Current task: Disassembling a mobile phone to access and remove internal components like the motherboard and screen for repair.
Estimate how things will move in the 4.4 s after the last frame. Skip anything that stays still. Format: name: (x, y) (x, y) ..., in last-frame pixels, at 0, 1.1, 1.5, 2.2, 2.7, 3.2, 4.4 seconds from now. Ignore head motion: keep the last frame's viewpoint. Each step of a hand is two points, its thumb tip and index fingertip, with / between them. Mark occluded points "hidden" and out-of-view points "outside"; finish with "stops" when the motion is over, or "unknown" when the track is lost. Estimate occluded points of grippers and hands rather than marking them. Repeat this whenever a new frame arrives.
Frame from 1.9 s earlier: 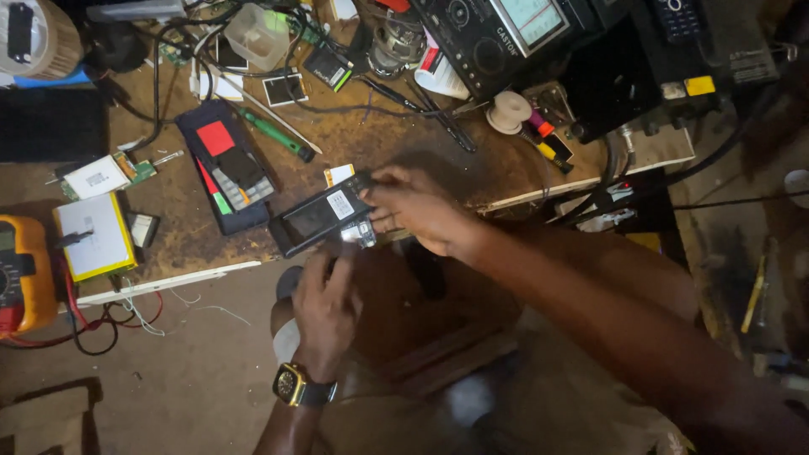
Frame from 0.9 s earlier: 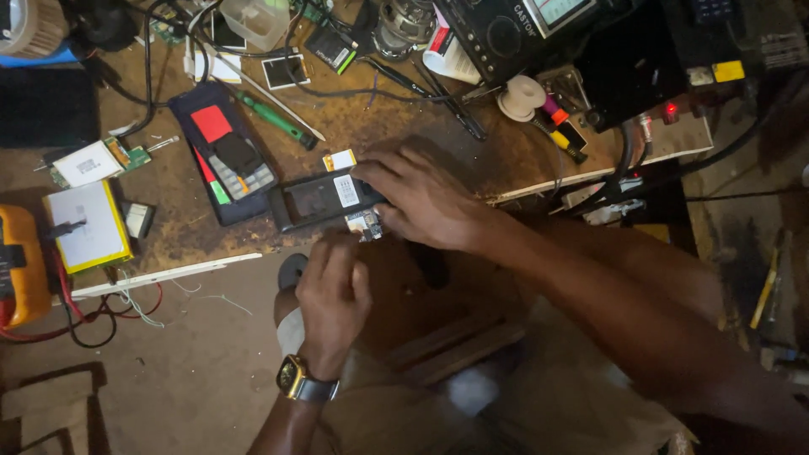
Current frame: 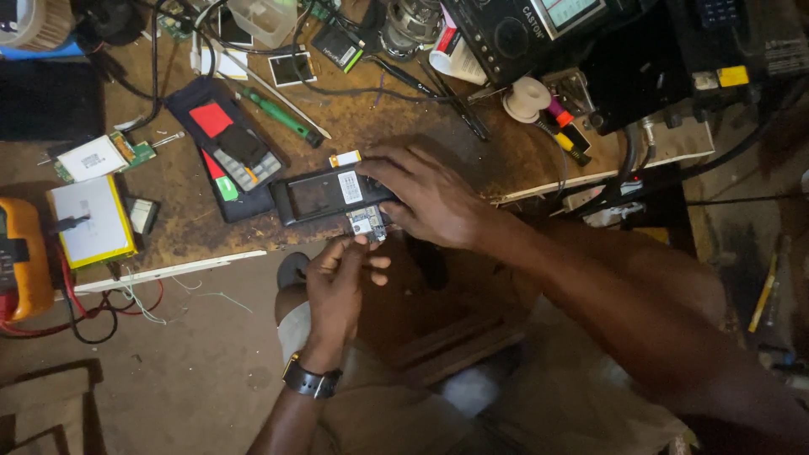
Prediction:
black Caston radio: (525, 30) (525, 30) (525, 30) (533, 22) (521, 12) (500, 6) outside
right hand: (386, 207)/(356, 165) (537, 166)/(551, 157) (582, 56)/(585, 36) (534, 79)/(589, 4) (525, 55)/(589, 9) (511, 41)/outside outside

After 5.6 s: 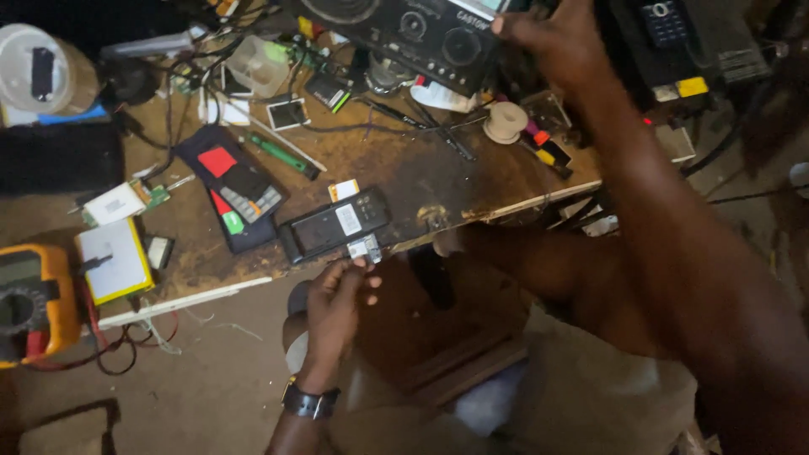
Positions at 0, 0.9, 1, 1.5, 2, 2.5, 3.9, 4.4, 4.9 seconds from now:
black Caston radio: (420, 28) (404, 31) (401, 35) (394, 40) (394, 40) (382, 42) (388, 43) stops
right hand: (499, 29)/outside (471, 31)/outside (464, 35)/outside (443, 47)/outside (461, 38)/outside (428, 51)/outside (426, 64)/outside outside (493, 139)/(510, 131)

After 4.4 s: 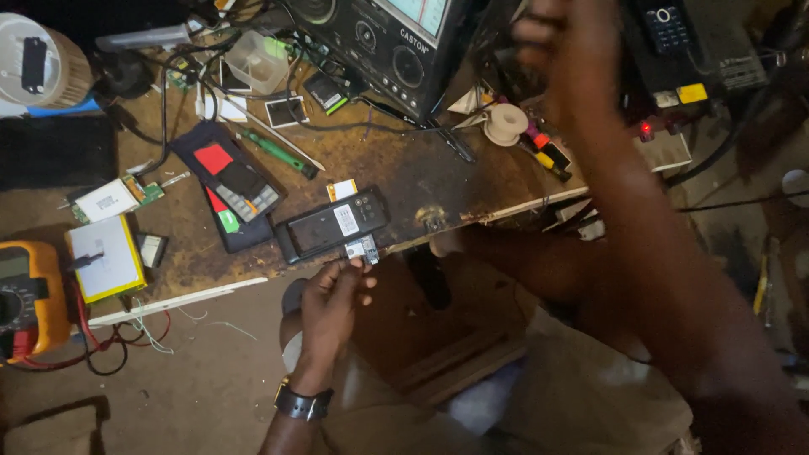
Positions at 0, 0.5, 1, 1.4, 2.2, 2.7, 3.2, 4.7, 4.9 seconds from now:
white solder wire spool: (506, 125) (492, 125) (484, 135) (461, 180) (400, 162) (363, 158) (323, 108) stops
black soldering iron stand: (537, 58) (537, 58) (537, 58) (537, 58) (537, 58) (537, 58) (537, 58) (537, 69) (548, 79)
right hand: outside (493, 140)/(510, 133) (482, 127)/(511, 139) (457, 182)/(470, 175) (411, 184)/(392, 140) (380, 183)/(357, 134) (373, 137)/(340, 120) (522, 74)/(555, 30) (536, 50)/(570, 16)

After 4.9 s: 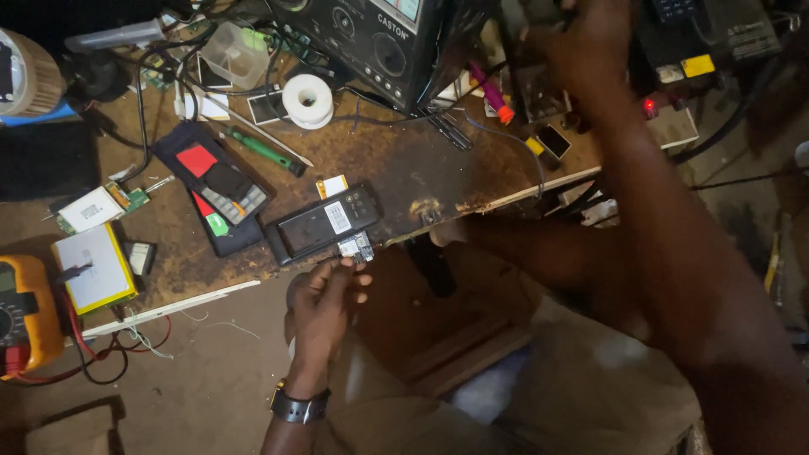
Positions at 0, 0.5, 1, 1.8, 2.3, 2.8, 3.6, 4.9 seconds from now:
phone motherboard: (355, 248) (356, 248) (357, 258) (359, 268) (359, 262) (356, 253) stops
black soldering iron stand: (541, 61) (615, 69) (372, 210) (360, 228) (361, 220) (353, 210) (354, 206) (356, 196)
right hand: (529, 30)/outside (651, 66)/outside (415, 232)/(399, 205) (391, 242)/(378, 227) (395, 243)/(370, 209) (382, 223)/(364, 196) (379, 249)/(357, 155) (384, 233)/(342, 160)

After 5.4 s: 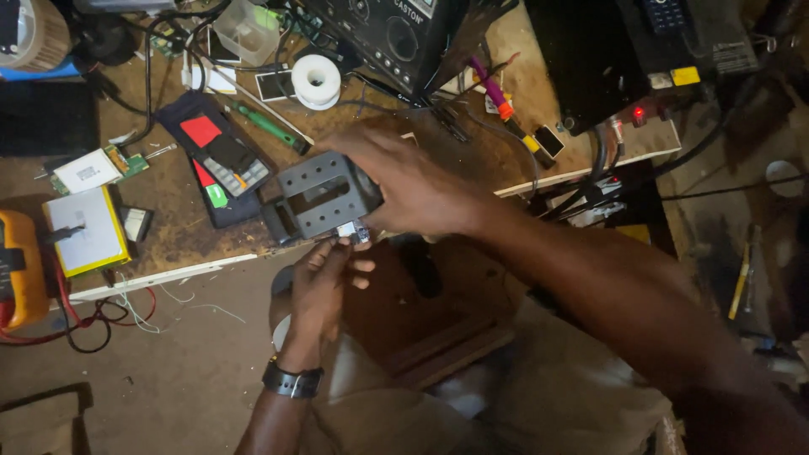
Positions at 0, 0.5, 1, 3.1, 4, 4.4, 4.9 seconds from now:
phone motherboard: (354, 231) (352, 235) (349, 235) (371, 224) stops
black soldering iron stand: (326, 193) (324, 194) (323, 192) (356, 191) stops
hot air gun handpiece: hidden hidden hidden hidden (773, 81) (502, 178) (381, 291)
left hand: (345, 239)/(358, 241) (348, 237)/(360, 240) (350, 241)/(360, 242) (384, 287)/(368, 249) (434, 283)/(407, 299) (534, 198)/(509, 193) (397, 304)/(387, 277)
right hand: (361, 213)/(311, 139) (345, 229)/(312, 137) (358, 233)/(316, 140) (647, 396)/(647, 388) (723, 117)/(739, 118) (574, 231)/(557, 178) (676, 90)/(670, 101)

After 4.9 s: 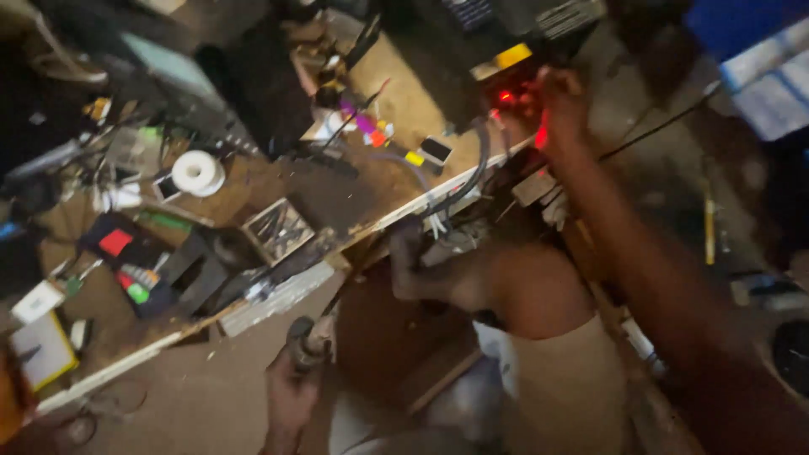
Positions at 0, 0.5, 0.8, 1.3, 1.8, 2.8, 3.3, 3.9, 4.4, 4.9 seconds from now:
hot air gun handpiece: (306, 344) (316, 353) (343, 340) (331, 329) (318, 326) (306, 319) (309, 320) (303, 320) (296, 318) (298, 315)
black tweezers: (331, 163) (331, 163) (321, 164) (305, 166) (289, 167) (273, 165) (280, 178) (280, 164) (282, 173) (283, 178)
left hand: (322, 352)/(313, 328) (332, 363)/(320, 351) (328, 364)/(338, 331) (348, 339)/(335, 335) (331, 329)/(324, 326) (308, 332)/(309, 328) (318, 320)/(312, 322) (318, 319)/(307, 320) (303, 320)/(304, 316) (308, 319)/(299, 319)
right hand: (544, 67)/(544, 79) (403, 177)/(353, 190) (303, 211)/(262, 199) (305, 197)/(281, 184) (306, 189)/(273, 178) (302, 192)/(269, 181) (313, 194)/(289, 188) (307, 196)/(297, 189) (306, 191)/(296, 185) (311, 202)/(306, 192)

